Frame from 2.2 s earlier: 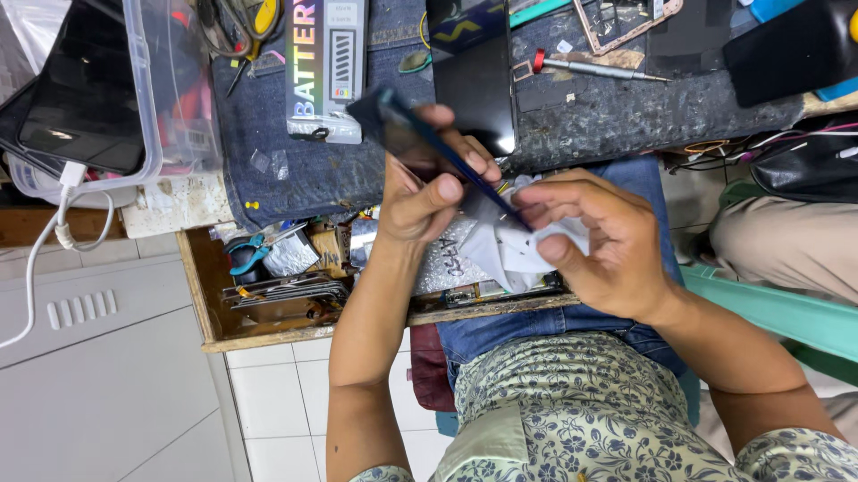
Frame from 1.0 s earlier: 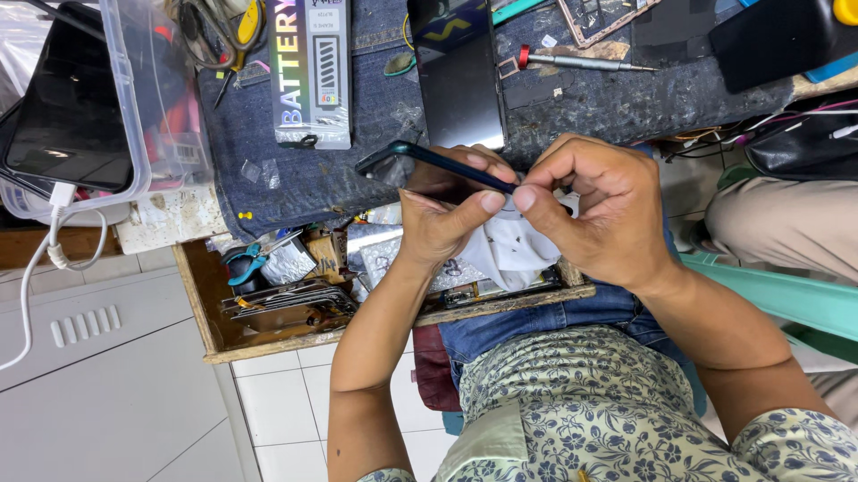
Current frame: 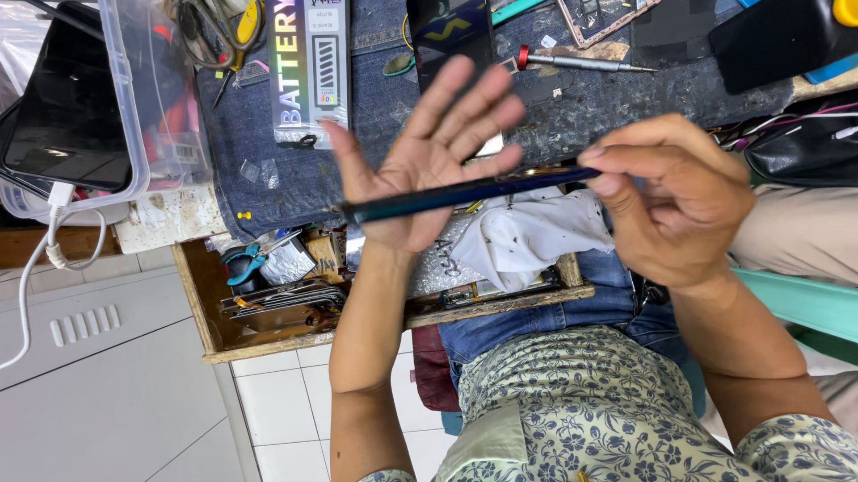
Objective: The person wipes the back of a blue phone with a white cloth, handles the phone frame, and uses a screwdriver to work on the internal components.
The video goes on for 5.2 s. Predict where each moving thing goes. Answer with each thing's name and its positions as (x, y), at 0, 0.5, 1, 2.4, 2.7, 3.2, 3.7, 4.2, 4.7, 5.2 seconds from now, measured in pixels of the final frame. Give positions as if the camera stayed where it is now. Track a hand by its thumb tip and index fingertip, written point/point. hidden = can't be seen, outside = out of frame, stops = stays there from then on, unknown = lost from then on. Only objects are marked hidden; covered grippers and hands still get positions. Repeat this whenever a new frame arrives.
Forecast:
blue phone back cover: (472, 191) (501, 184) (492, 185) (479, 150) (497, 154) (376, 70) (340, 89) stops
left hand: (311, 134)/(464, 66) (444, 186)/(474, 158) (438, 176)/(468, 137) (423, 163)/(449, 114) (460, 195)/(475, 155) (393, 136)/(372, 91) (465, 171)/(397, 74) (509, 238)/(505, 211) (512, 249)/(499, 232) (502, 241)/(496, 222)
right hand: (591, 165)/(594, 151) (627, 147)/(611, 129) (604, 167)/(607, 141) (599, 160)/(605, 170) (607, 140)/(622, 80) (660, 115)/(628, 119) (583, 189)/(535, 179) (552, 228)/(526, 230) (549, 241)/(537, 253) (558, 234)/(516, 239)

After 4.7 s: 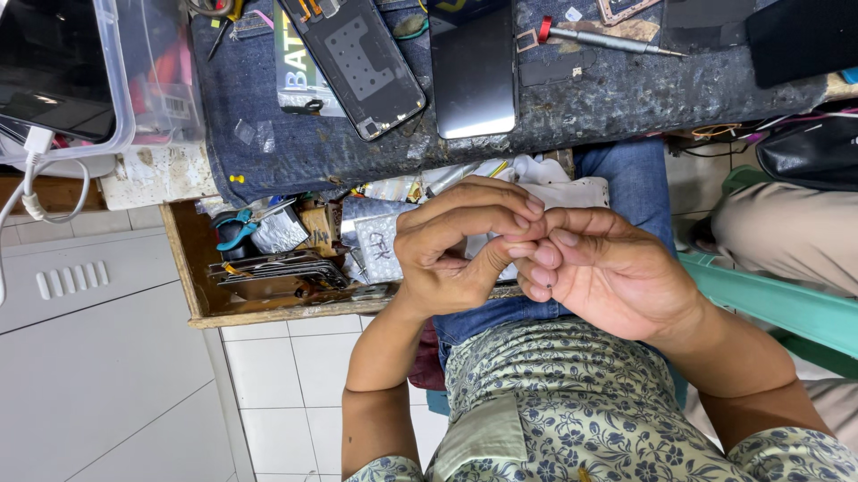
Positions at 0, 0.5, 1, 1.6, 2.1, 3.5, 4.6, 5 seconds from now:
white cloth: (534, 187) (534, 187) (534, 187) (534, 187) (534, 187) (443, 219) (416, 221) (416, 221)
left hand: (534, 242)/(521, 223) (522, 233)/(520, 211) (517, 224)/(514, 206) (517, 222)/(508, 198) (495, 212)/(505, 199) (357, 196)/(349, 187) (472, 223)/(459, 202) (474, 182)/(440, 156)
right hand: (570, 236)/(556, 248) (581, 230)/(536, 231) (573, 225)/(536, 219) (576, 221)/(529, 208) (570, 239)/(519, 221) (636, 166)/(634, 154) unknown

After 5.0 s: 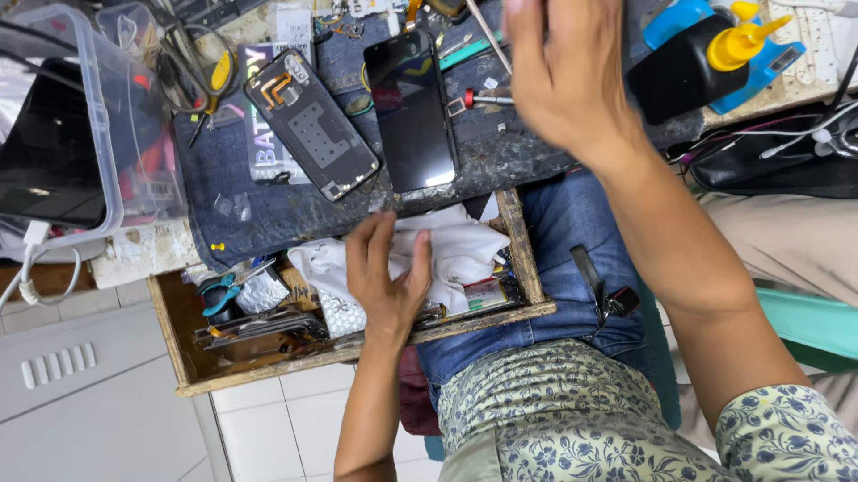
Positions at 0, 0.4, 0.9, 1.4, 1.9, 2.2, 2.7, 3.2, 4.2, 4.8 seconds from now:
metal tweezers: hidden (493, 124) (496, 133) (472, 126) (473, 107) (473, 100) (442, 148) (485, 183) (468, 151) (466, 151)
left hand: (425, 230)/(391, 212) (461, 191)/(380, 163) (458, 181)/(377, 157) (438, 179)/(359, 155) (408, 184)/(330, 167) (402, 189)/(326, 171) (413, 199)/(338, 181) (454, 221)/(387, 199) (443, 190)/(361, 170) (445, 191)/(364, 172)
right hand: (529, 9)/(527, 22) (507, 141)/(490, 115) (503, 134)/(500, 120) (489, 127)/(477, 118) (475, 128)/(469, 119) (487, 119)/(484, 112) (457, 151)/(448, 141) (493, 188)/(486, 172) (478, 152)/(469, 144) (477, 156)/(467, 143)

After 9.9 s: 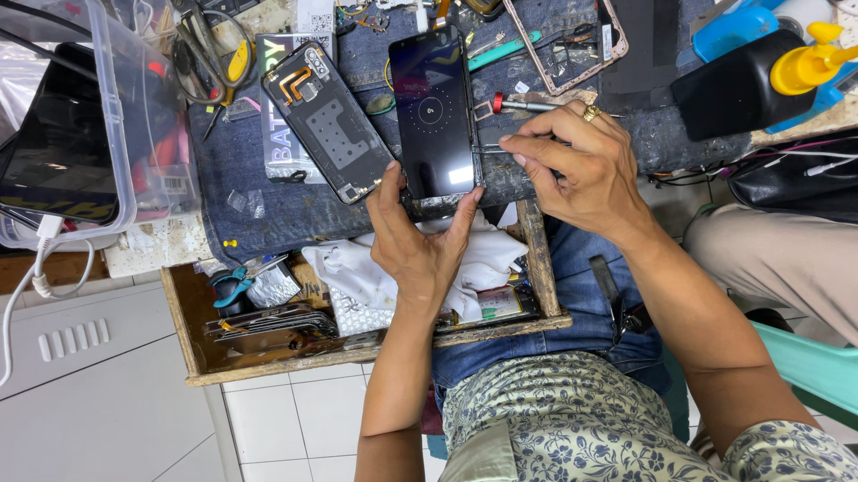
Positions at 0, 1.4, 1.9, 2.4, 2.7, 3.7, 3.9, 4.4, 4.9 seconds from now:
left hand: (478, 191)/(392, 165) (478, 190)/(393, 162) (478, 190)/(394, 164) (479, 194)/(400, 171) (480, 194)/(403, 171) (464, 225)/(402, 210) (360, 290)/(367, 260) (294, 274)/(338, 243) (355, 232)/(363, 228)

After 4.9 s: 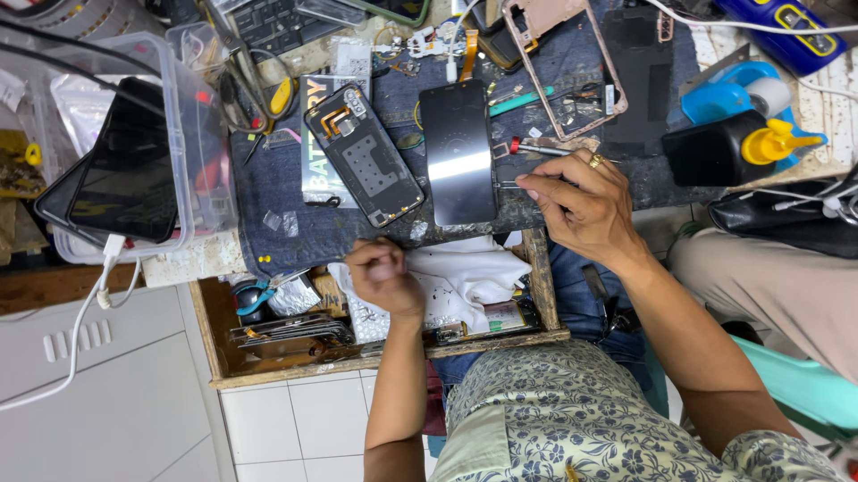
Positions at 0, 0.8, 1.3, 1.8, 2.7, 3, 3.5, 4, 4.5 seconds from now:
left hand: (379, 254)/(385, 249) (492, 221)/(424, 201) (499, 219)/(422, 196) (495, 214)/(416, 194) (480, 220)/(407, 203) stops

